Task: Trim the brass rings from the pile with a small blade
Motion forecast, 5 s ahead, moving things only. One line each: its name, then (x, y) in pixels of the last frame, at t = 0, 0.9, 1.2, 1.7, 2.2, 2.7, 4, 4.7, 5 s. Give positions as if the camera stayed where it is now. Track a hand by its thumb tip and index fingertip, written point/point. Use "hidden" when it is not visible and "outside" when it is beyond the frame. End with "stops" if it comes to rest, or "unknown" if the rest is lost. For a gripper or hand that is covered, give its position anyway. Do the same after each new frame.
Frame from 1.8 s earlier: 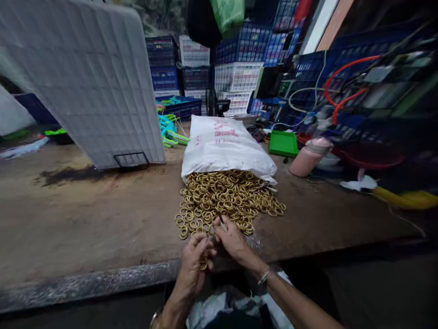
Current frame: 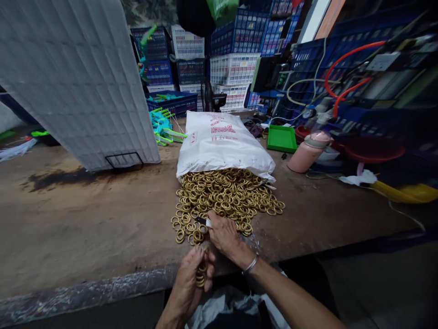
small blade with white handle: (207, 222) (225, 231) (229, 230) (228, 232) (220, 242) (218, 231) (218, 237) (221, 232) (212, 245)
bunch of brass rings: (201, 275) hidden hidden hidden hidden (208, 280) hidden hidden hidden
left hand: (203, 248)/(209, 256) (215, 244)/(216, 235) (217, 246)/(219, 248) (218, 245)/(218, 250) (212, 241)/(211, 247) (215, 251)/(214, 259) (206, 242)/(205, 248) (205, 244)/(207, 250) (204, 241)/(204, 247)
right hand: (213, 227)/(209, 221) (217, 241)/(214, 244) (220, 234)/(219, 240) (221, 234)/(223, 247) (226, 249)/(217, 242) (225, 239)/(220, 233) (209, 235)/(210, 246) (214, 234)/(214, 243) (219, 252)/(211, 249)

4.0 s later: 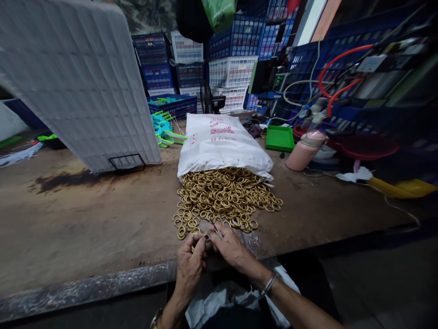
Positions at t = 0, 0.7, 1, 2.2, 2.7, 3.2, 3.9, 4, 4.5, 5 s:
small blade with white handle: (218, 232) (221, 228) (213, 240) (200, 233) (217, 224) (229, 228) (229, 226) (229, 226) (230, 226) (220, 236)
brass ring: hidden hidden hidden hidden (206, 234) (218, 234) (219, 232) (219, 232) (218, 233) (212, 235)
left hand: (207, 236)/(206, 243) (206, 238)/(207, 244) (204, 235)/(204, 242) (219, 275)/(217, 270) (217, 274)/(217, 263) (215, 263)/(217, 263) (222, 235)/(223, 241) (222, 233)/(222, 239) (218, 233)/(218, 241) (217, 232)/(216, 239)
right hand: (209, 230)/(210, 240) (214, 230)/(214, 238) (219, 246)/(211, 244) (203, 237)/(199, 232) (210, 225)/(210, 232) (220, 227)/(221, 234) unknown

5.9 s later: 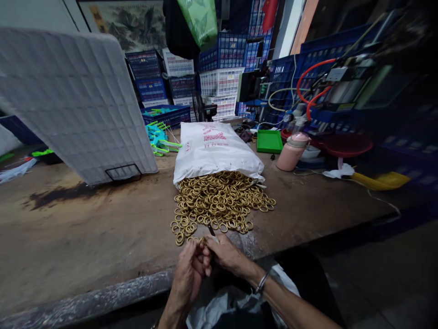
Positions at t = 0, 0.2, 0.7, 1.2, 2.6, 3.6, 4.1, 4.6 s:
small blade with white handle: (214, 239) (216, 237) (216, 241) (217, 235) (209, 251) (209, 236) (220, 232) (221, 229)
brass ring: (202, 241) (203, 243) (204, 251) (206, 250) (200, 252) hidden hidden hidden
brass ring: hidden hidden hidden hidden hidden (204, 238) (214, 248) (212, 247)
left hand: (197, 240)/(203, 247) (200, 244)/(203, 248) (202, 246)/(203, 249) (206, 247)/(207, 248) (202, 252)/(204, 261) (190, 254)/(192, 258) (215, 253)/(214, 252) (210, 242)/(211, 247)
right hand: (204, 238)/(204, 254) (206, 239)/(207, 247) (207, 241)/(210, 249) (208, 239)/(210, 244) (219, 252)/(211, 247) (207, 241)/(204, 239) (213, 244)/(209, 242) unknown

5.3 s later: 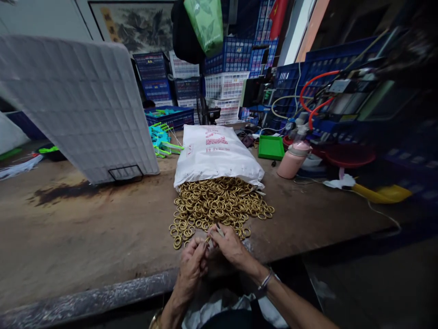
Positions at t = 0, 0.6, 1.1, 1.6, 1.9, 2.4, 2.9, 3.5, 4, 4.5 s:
small blade with white handle: (220, 231) (211, 241) (196, 232) (190, 235) (201, 233) (210, 230) (211, 233) (204, 244) (203, 235) (189, 240)
bunch of brass rings: hidden hidden (169, 272) (167, 272) hidden hidden hidden hidden (172, 266) (157, 268)
brass ring: hidden hidden (188, 246) (188, 246) (189, 245) (200, 242) (203, 242) (195, 244) hidden hidden
left hand: (204, 241)/(204, 249) (205, 239)/(203, 246) (172, 250)/(175, 256) (171, 251)/(172, 254) (185, 239)/(184, 235) (200, 238)/(201, 243) (201, 239)/(201, 248) (196, 239)/(196, 247) (175, 245)/(178, 252) (159, 250)/(160, 252)
right hand: (211, 232)/(212, 240) (220, 247)/(211, 245) (199, 237)/(194, 233) (196, 239)/(190, 234) (195, 234)/(198, 241) (202, 231)/(204, 241) (203, 233)/(206, 239) (212, 248)/(202, 244) (209, 241)/(204, 239) (195, 244)/(191, 239)

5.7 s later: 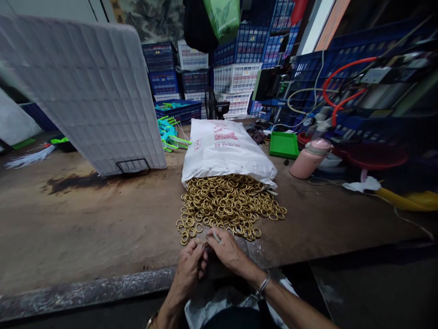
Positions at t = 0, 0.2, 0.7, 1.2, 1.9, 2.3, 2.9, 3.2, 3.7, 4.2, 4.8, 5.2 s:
small blade with white handle: (216, 237) (217, 233) (211, 242) (208, 244) (206, 244) (198, 231) (201, 233) (202, 233) (205, 238) (208, 238) (214, 241) (221, 240)
brass ring: (206, 244) (206, 240) (203, 240) (199, 242) (197, 244) hidden hidden hidden hidden hidden hidden hidden
left hand: (204, 242)/(204, 250) (204, 240)/(204, 248) (201, 238)/(200, 246) (201, 239)/(199, 246) (197, 242)/(197, 253) (186, 241)/(191, 247) (187, 245)/(187, 248) (188, 247)/(187, 251) unknown
right hand: (210, 237)/(210, 244) (211, 233)/(211, 241) (218, 249)/(207, 243) (217, 250)/(208, 248) (214, 248)/(206, 245) (205, 236)/(200, 229) (206, 238)/(204, 227) (208, 237)/(206, 229) (212, 243)/(209, 227) (213, 246)/(211, 227) (220, 246)/(217, 234) (224, 245)/(223, 236)

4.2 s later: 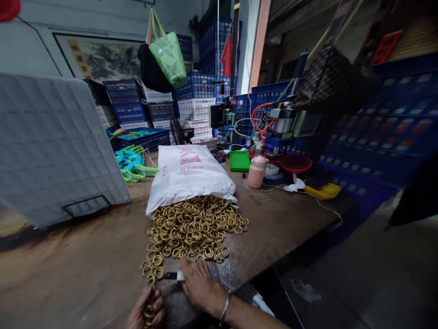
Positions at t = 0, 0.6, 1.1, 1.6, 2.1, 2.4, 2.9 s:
small blade with white handle: (177, 275) (184, 276) (191, 272) (194, 273) (198, 275) (200, 276) (200, 284)
brass ring: hidden hidden hidden hidden hidden (189, 290) (189, 302)
left hand: (154, 288)/(151, 292) (158, 288)/(158, 293) (160, 288)/(160, 295) unknown
right hand: (184, 282)/(181, 260) (190, 280)/(187, 267) (193, 277)/(192, 267) unknown

